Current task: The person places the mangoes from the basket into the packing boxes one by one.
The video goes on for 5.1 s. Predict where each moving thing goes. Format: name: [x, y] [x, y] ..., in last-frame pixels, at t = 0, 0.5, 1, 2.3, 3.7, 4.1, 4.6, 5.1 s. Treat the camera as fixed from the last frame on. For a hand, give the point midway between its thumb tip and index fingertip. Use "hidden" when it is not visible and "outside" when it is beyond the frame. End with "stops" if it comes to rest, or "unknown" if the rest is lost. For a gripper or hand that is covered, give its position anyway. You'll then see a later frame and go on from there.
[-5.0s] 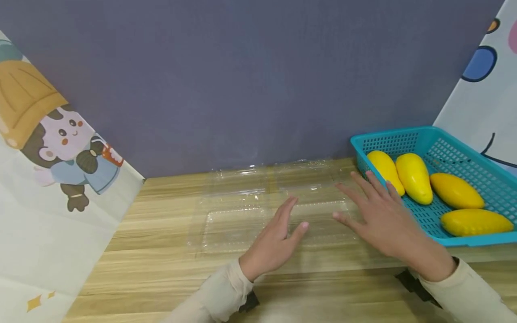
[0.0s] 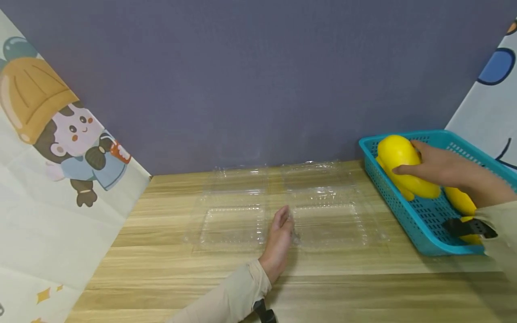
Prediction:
large bright yellow mango: [406, 167] [392, 171] [397, 172] [340, 196] [329, 208] [326, 210] [323, 213] [318, 215]
right hand: [408, 155] [392, 163] [402, 163] [343, 195] [333, 208] [331, 209] [327, 213] [320, 214]

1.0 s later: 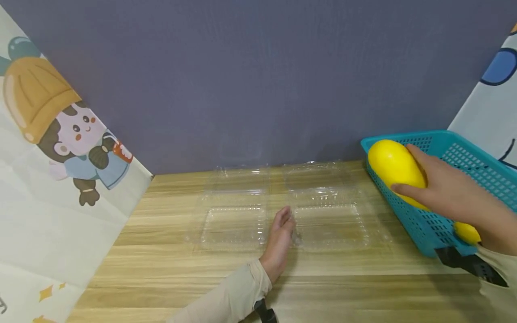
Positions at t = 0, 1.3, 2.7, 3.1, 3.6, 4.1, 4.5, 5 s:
large bright yellow mango: [399, 172] [341, 196] [330, 208] [327, 210] [324, 213] [319, 216] [316, 216] [317, 220]
right hand: [404, 164] [344, 195] [334, 208] [332, 210] [328, 213] [321, 215] stops

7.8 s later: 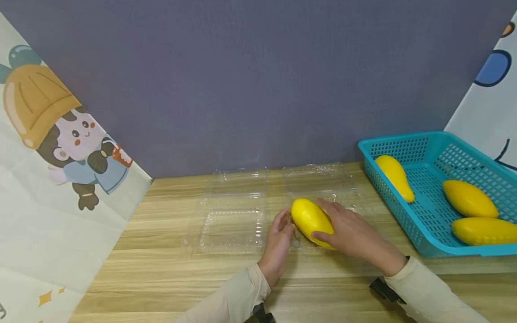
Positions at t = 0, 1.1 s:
right hand: [318, 217] [384, 177]

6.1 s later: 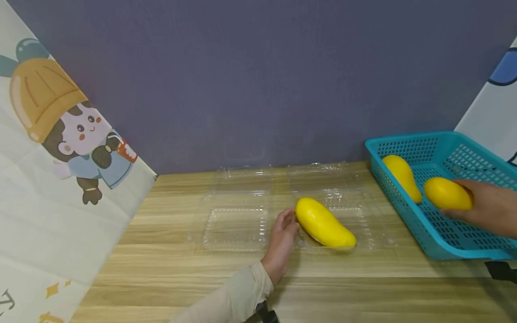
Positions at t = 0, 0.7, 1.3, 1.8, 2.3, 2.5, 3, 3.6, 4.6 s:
orange-yellow mango: hidden [442, 191] [429, 192] [422, 193] [407, 193] [402, 191] [378, 199] [361, 208] [348, 214]

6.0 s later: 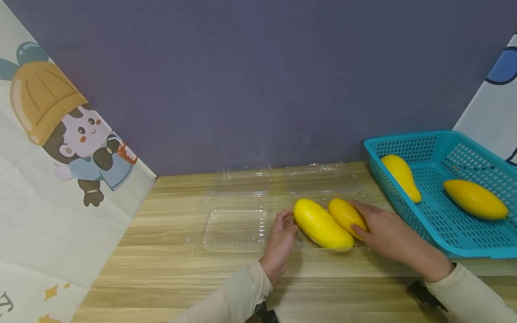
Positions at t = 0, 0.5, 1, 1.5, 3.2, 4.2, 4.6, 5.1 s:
large bright yellow mango: [322, 225] [322, 225] [322, 225] [322, 225] [322, 225] [318, 221] [318, 214] [317, 210]
orange-yellow mango: [347, 218] [348, 221] [348, 221] [348, 221] [348, 221] [345, 214] [342, 206] [341, 202]
left hand: [297, 219] [293, 206] [288, 192] [288, 192] [282, 174] [297, 213] stops
right hand: [354, 214] [350, 197] [365, 179] [366, 183] unknown

